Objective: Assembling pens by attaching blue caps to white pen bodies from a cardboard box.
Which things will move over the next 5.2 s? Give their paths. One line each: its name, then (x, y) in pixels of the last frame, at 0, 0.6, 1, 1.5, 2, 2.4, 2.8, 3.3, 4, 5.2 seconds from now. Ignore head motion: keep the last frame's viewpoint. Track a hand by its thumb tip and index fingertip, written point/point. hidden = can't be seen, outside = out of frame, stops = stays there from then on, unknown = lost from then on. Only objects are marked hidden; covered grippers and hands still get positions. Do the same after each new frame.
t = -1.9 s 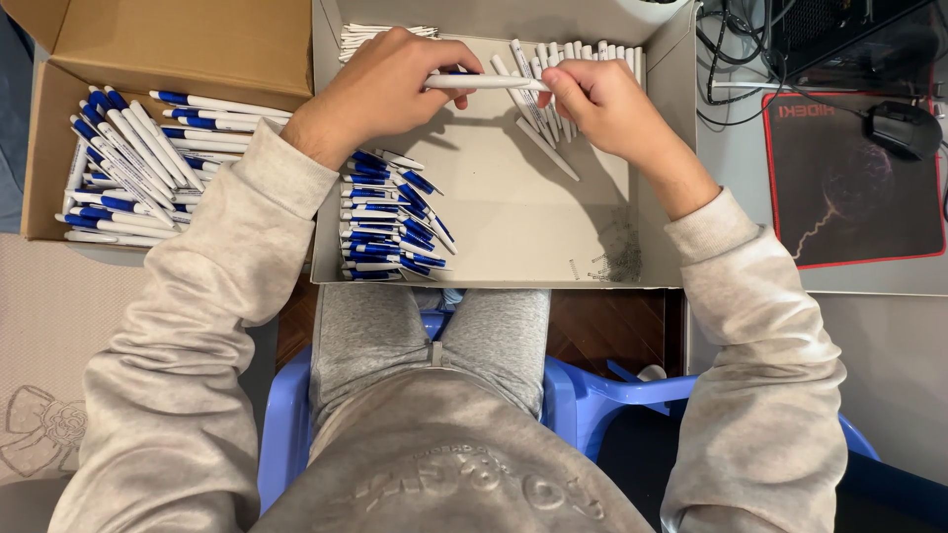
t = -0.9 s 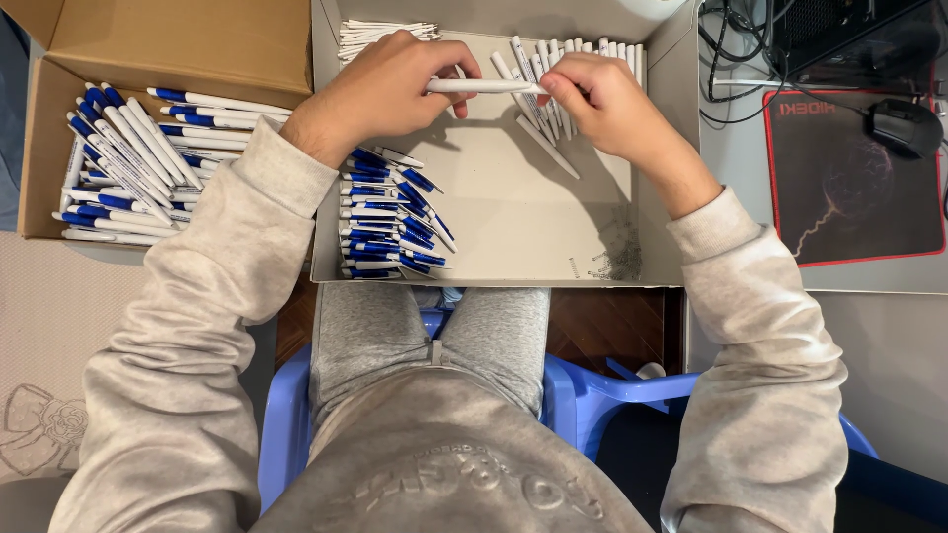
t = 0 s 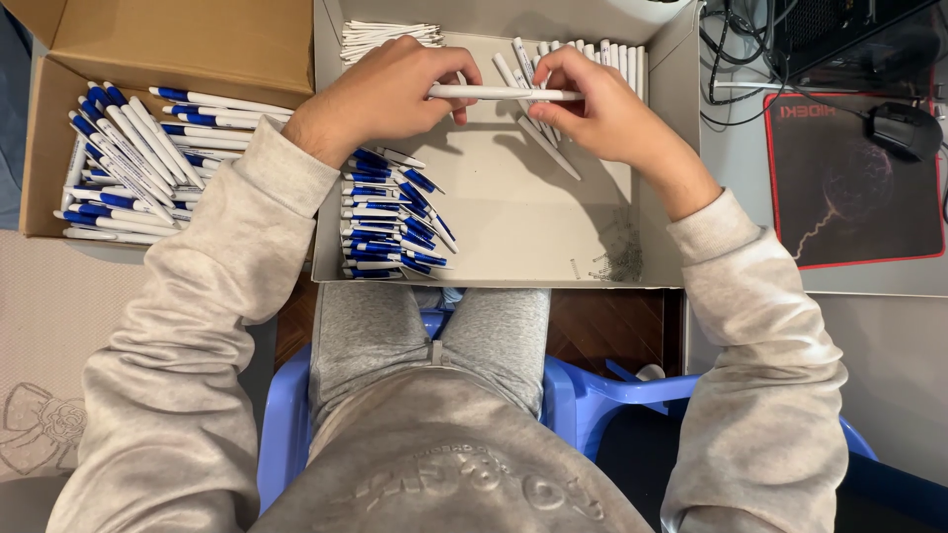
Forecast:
white pen barrel: (539, 95) (539, 96) (531, 93) (543, 99) (544, 101) (531, 105) (519, 110) (533, 96) (562, 65) (579, 78)
white pen barrel: (480, 92) (483, 95) (477, 96) (460, 86) (465, 78) (467, 86) (477, 99) stops
blue pen cap with clicker: hidden hidden (459, 85) (445, 68) (462, 95) (444, 99) (446, 112) (442, 112) stops
thin white ink refill: hidden hidden hidden hidden hidden hidden (470, 135) (482, 119) stops
left hand: (438, 99)/(473, 96) (440, 105)/(477, 106) (443, 105)/(469, 99) (444, 97)/(451, 73) (472, 101)/(477, 97) (483, 113)/(484, 115) (476, 132)/(475, 138) (453, 127)/(462, 137) (443, 120)/(450, 133) (451, 120)/(444, 133)
right hand: (534, 105)/(535, 88) (534, 107)/(537, 102) (540, 97)/(529, 97) (543, 108)/(547, 99) (543, 109)/(547, 100) (531, 111)/(529, 102) (522, 118)/(519, 104) (540, 99)/(533, 91) (579, 72)/(571, 62) (566, 74)/(562, 77)

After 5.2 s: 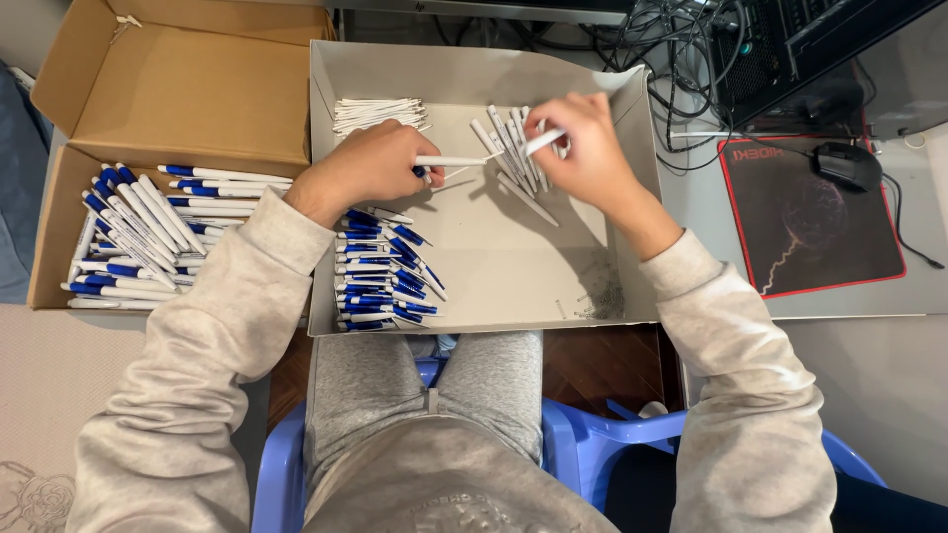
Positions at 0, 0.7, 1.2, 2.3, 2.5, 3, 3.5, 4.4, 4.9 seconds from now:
white pen barrel: (545, 139) (563, 118) (560, 122) (574, 231) (581, 264) (562, 229) (550, 211) (568, 130) (563, 142)
white pen barrel: (449, 160) (454, 162) (406, 98) (461, 108) (475, 133) (458, 170) (409, 197) (432, 133) (432, 145)
blue pen cap with clicker: (419, 172) (418, 157) hidden (430, 132) (449, 149) (434, 176) (411, 185) (372, 199) (372, 199)
thin white ink refill: (459, 172) (447, 183) (397, 113) hidden hidden hidden hidden hidden hidden
left hand: (433, 180)/(427, 192) (407, 159)/(396, 158) (333, 91)/(352, 106) (436, 139)/(428, 125) (458, 164)/(448, 148) (435, 191)/(429, 171) (375, 190)/(364, 191) (398, 147)/(402, 134) (398, 151)/(400, 139)
right hand: (533, 136)/(530, 139) (555, 119)/(552, 120) (553, 123)/(549, 123) (583, 236)/(563, 235) (596, 264)/(597, 271) (572, 226)/(557, 225) (555, 212)/(555, 198) (581, 126)/(576, 120) (566, 136)/(576, 120)

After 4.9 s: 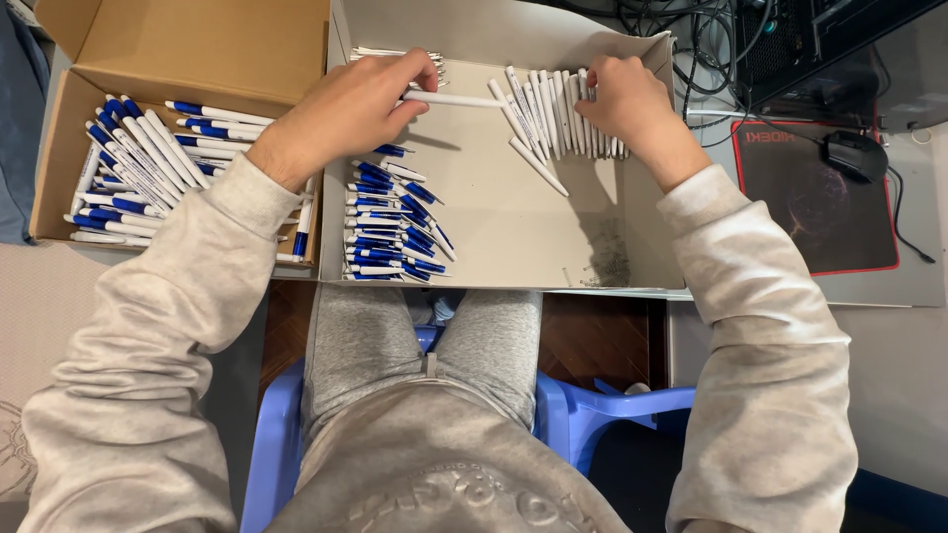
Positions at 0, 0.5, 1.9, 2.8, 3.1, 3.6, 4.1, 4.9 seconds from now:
white pen barrel: (585, 107) (609, 111) (609, 111) (609, 111) (609, 111) (609, 111) (609, 111) hidden
white pen barrel: (455, 99) (520, 64) (510, 116) (508, 127) (509, 129) (505, 136) stops
blue pen cap with clicker: hidden (470, 100) (456, 117) (450, 126) (456, 127) (450, 133) stops
left hand: (420, 103)/(423, 91) (480, 105)/(489, 94) (445, 131)/(451, 117) (458, 140)/(459, 119) (456, 140)/(453, 125) (449, 143)/(446, 130) (450, 146)/(446, 133) (448, 139)/(446, 136)
right hand: (584, 105)/(595, 90) (537, 79)/(534, 58) (536, 115)/(562, 132) (534, 131)/(535, 133) (531, 134)/(529, 139) (524, 141)/(526, 148) (523, 141)/(526, 150) (523, 135)/(537, 150)

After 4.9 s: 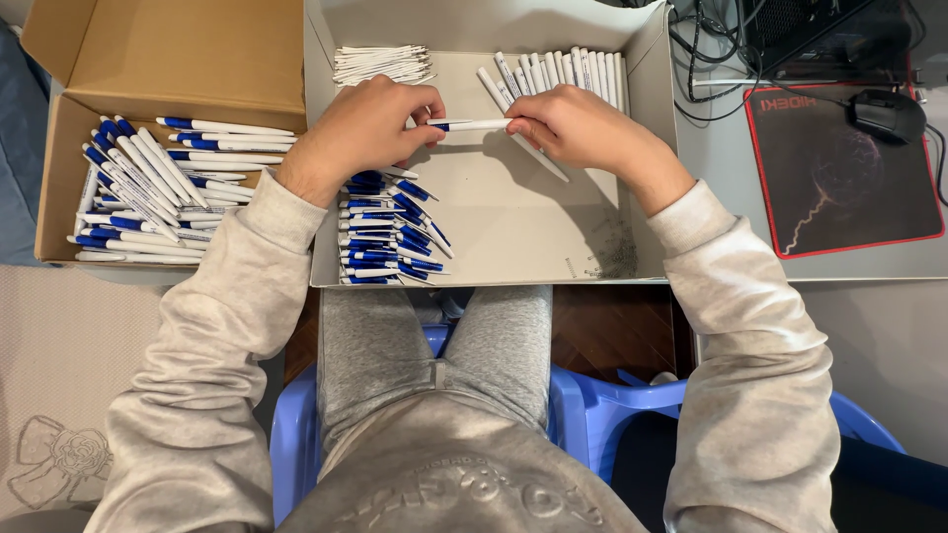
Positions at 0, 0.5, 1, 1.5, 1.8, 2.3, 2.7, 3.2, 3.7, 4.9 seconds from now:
left hand: (435, 134)/(434, 131) (444, 129)/(433, 158) (439, 127)/(439, 118) (435, 112)/(439, 124) (443, 127)/(442, 115) (431, 103)/(434, 131) (427, 106)/(429, 134) (424, 107)/(424, 138) (427, 108)/(425, 138) (429, 113)/(432, 140)
right hand: (512, 124)/(529, 138) (514, 127)/(520, 120) (516, 106)/(528, 122) (516, 105)/(521, 121) (518, 104)/(528, 123) (514, 106)/(517, 118) (513, 121)/(526, 116) (511, 115)/(516, 122) (510, 114)/(510, 121) (511, 122)/(510, 116)

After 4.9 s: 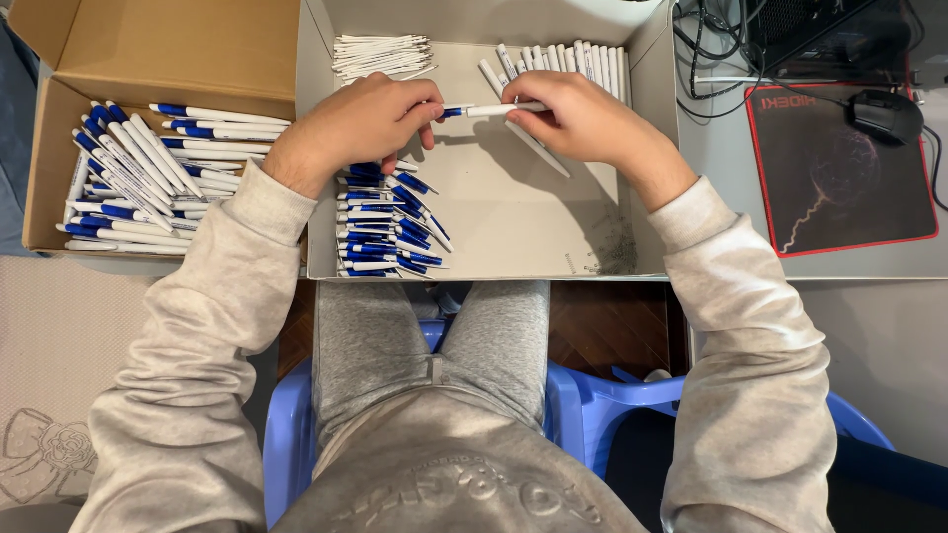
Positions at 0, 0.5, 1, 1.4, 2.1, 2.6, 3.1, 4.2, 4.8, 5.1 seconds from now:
white pen barrel: (507, 108) (511, 103) (509, 102) (522, 89) (513, 108) (506, 118) (506, 119) (542, 38) (566, 77) (565, 81)
blue pen cap with clicker: (450, 113) (445, 115) (440, 128) (455, 128) (427, 91) (389, 188) (390, 167) stops
thin white ink refill: hidden (465, 110) (456, 123) (467, 148) (444, 161) (440, 164) (440, 165) (426, 79) (435, 95) (439, 100)
left hand: (430, 105)/(432, 133) (427, 111)/(439, 129) (437, 143)/(441, 131) (440, 139)/(461, 127) (420, 109)/(428, 89) (371, 190)/(374, 184) (421, 167)/(415, 150) (440, 86)/(441, 88) (435, 99)/(437, 101) (440, 106)/(440, 105)
right hand: (512, 115)/(511, 110) (516, 110)/(517, 105) (514, 106)/(510, 94) (520, 87)/(529, 76) (515, 104)/(520, 93) (511, 115)/(517, 105) (508, 117)/(516, 108) (568, 43)/(553, 34) (571, 88)/(574, 72) (557, 94)/(571, 82)

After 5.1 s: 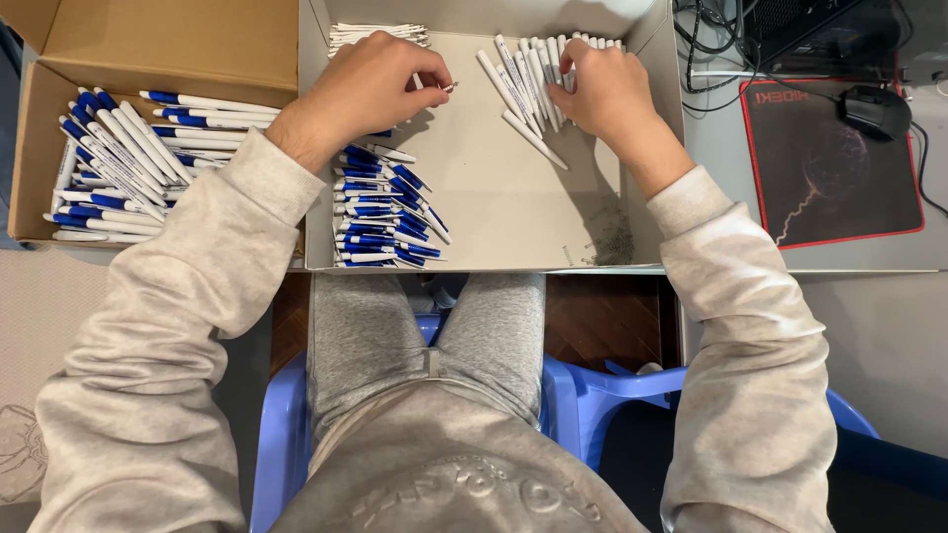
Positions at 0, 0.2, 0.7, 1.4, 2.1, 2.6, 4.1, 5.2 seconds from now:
thin white ink refill: (440, 89) (441, 89) (462, 129) (437, 92) (408, 44) hidden hidden hidden
left hand: (441, 95)/(441, 94) (447, 100)/(449, 95) (457, 140)/(442, 123) (431, 96)/(437, 96) (394, 61)/(395, 70) (392, 75)/(389, 88) (202, 60)/(203, 62) (185, 120)/(190, 120)
right hand: (556, 86)/(571, 73) (551, 73)/(565, 69) (488, 135)/(483, 124) (522, 86)/(522, 89) (520, 86)/(524, 96) (522, 90)/(527, 104) (593, 209)/(605, 215) (588, 216)/(589, 220)

